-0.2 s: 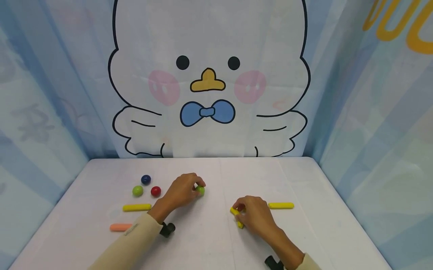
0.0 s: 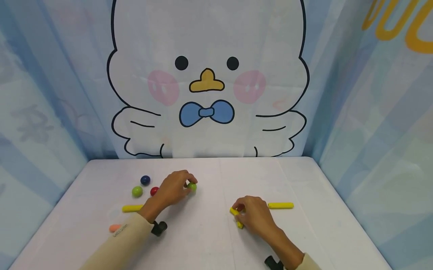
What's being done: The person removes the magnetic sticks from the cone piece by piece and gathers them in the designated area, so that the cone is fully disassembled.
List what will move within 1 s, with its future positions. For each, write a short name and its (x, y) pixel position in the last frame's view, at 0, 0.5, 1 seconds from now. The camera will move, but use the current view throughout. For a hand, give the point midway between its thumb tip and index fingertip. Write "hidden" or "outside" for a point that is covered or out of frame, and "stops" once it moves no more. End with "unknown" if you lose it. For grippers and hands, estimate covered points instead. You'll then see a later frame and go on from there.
green magnetic ball: (192, 187) (166, 179) (158, 179)
left hand: (196, 187) (171, 178) (164, 178)

